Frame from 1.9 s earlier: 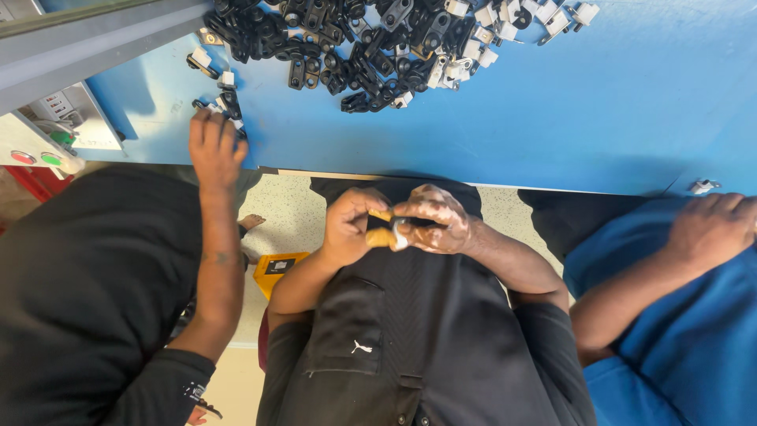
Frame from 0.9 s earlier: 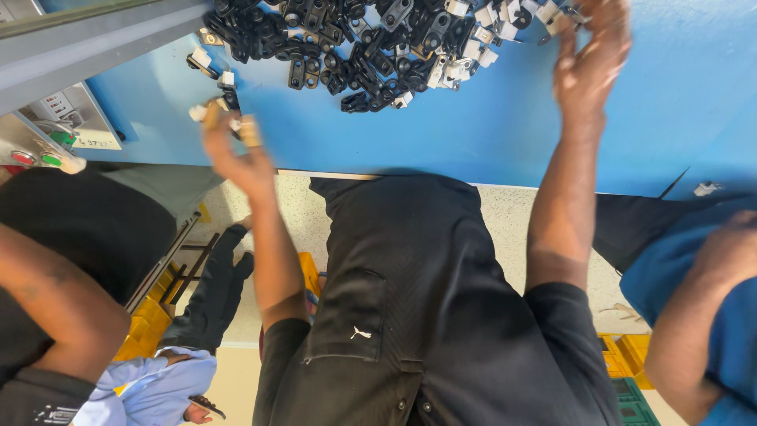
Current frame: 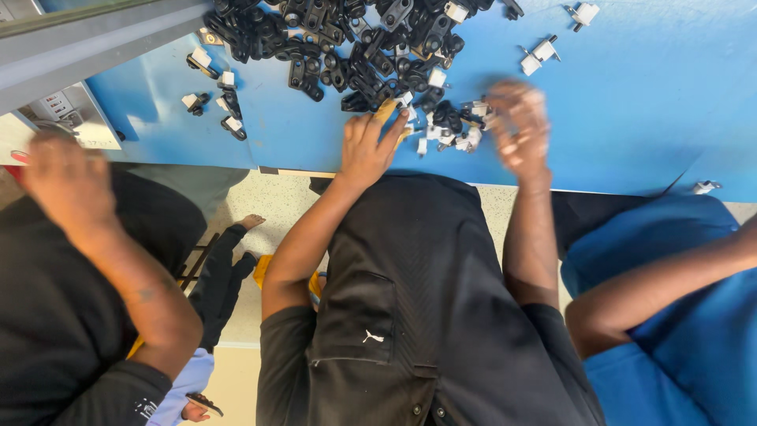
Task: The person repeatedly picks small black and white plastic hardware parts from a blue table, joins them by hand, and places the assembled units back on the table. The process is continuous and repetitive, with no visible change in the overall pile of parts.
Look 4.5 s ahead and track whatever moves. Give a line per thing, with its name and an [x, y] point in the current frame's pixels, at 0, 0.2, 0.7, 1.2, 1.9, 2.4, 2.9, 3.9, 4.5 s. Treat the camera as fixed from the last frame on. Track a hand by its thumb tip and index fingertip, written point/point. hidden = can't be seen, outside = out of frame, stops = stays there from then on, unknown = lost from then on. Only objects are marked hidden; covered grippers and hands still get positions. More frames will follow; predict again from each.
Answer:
bunch of white clips: [455, 128] [456, 131] [449, 145] [446, 148] [438, 142] [437, 145] [435, 151] stops
bunch of black plates: [349, 50] [349, 50] [349, 50] [349, 50] [349, 50] [335, 51] [341, 57] [364, 57] [356, 54]
left hand: [398, 131]/[406, 108] [407, 132]/[420, 112] [410, 151]/[430, 131] [434, 126]/[449, 115] [349, 115]/[345, 102] [374, 111]/[361, 82] [392, 115]/[396, 100] [424, 124]/[427, 99] [313, 89]/[296, 72]
right hand: [495, 115]/[498, 99] [573, 42]/[635, 13] [474, 118]/[475, 109] [476, 125]/[479, 112] [459, 144]/[466, 134] [381, 16]/outside [453, 87]/[458, 77] [462, 24]/[470, 8] [431, 80]/[437, 58]

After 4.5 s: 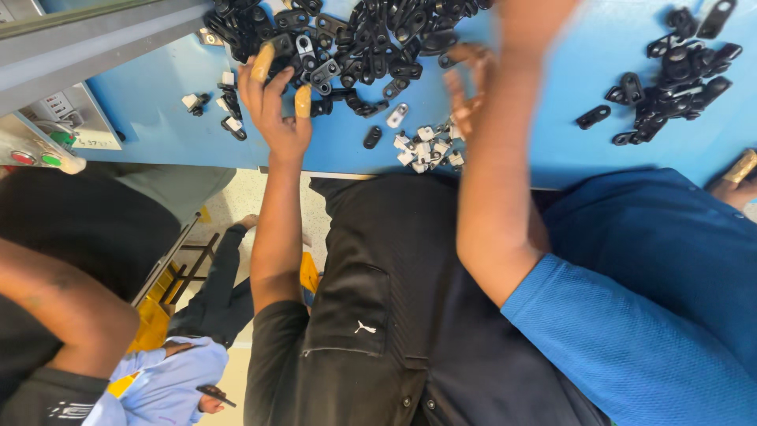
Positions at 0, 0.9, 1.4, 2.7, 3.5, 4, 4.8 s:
bunch of black plates: [349, 50] [335, 60] [342, 77] stops
black oval plate: hidden hidden hidden [398, 189] [394, 241] [393, 232] [404, 247]
white plastic clip: hidden hidden hidden [413, 190] [400, 231] [400, 243] [424, 252]
left hand: [306, 86]/[288, 69] [361, 119]/[325, 86] [368, 149]/[350, 125] [386, 194]/[387, 177] [390, 238]/[391, 221] [383, 249]/[377, 219] [392, 263]/[385, 242]

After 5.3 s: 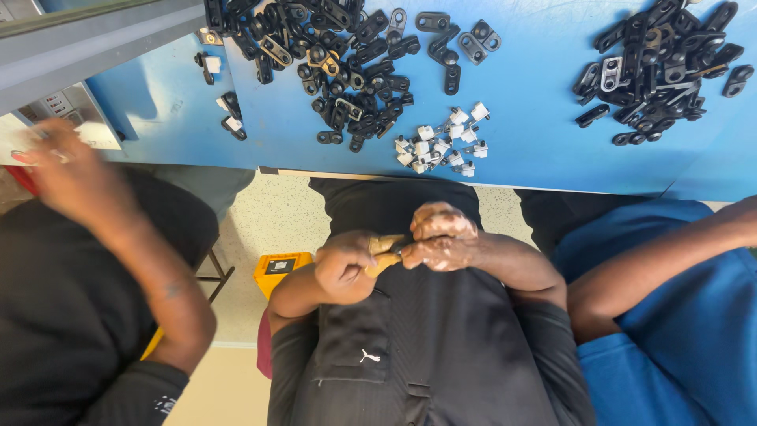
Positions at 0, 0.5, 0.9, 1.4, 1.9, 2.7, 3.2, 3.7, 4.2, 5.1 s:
black oval plate: [401, 245] [402, 261] [410, 273] [418, 251] [224, 104] [188, 84] stops
white plastic clip: [420, 260] [414, 269] [420, 284] [423, 263] [227, 106] [191, 94] stops
black oval plate: [329, 137] [329, 137] [329, 137] [329, 137] [329, 137] [372, 195] [385, 234] [401, 236] [410, 243] [403, 251]
white plastic clip: [479, 112] [479, 112] [479, 112] [479, 112] [478, 111] [421, 215] [400, 233] [410, 239] [424, 243] [418, 259]
left hand: [393, 262]/[373, 252] [394, 264]/[386, 260] [403, 274]/[395, 264] [402, 258]/[397, 233] [237, 133]/[228, 124] [358, 192]/[366, 173] [383, 224]/[396, 217] [395, 242]/[394, 230] [403, 253]/[394, 232] [397, 257]/[383, 246]
right hand: [399, 254]/[413, 245] [404, 274]/[423, 258] [416, 273]/[439, 275] [409, 283]/[429, 256] [469, 119]/[479, 91] [426, 226]/[418, 203] [409, 238]/[410, 231] [408, 236]/[413, 227] [410, 252]/[432, 235] [404, 268]/[408, 247]

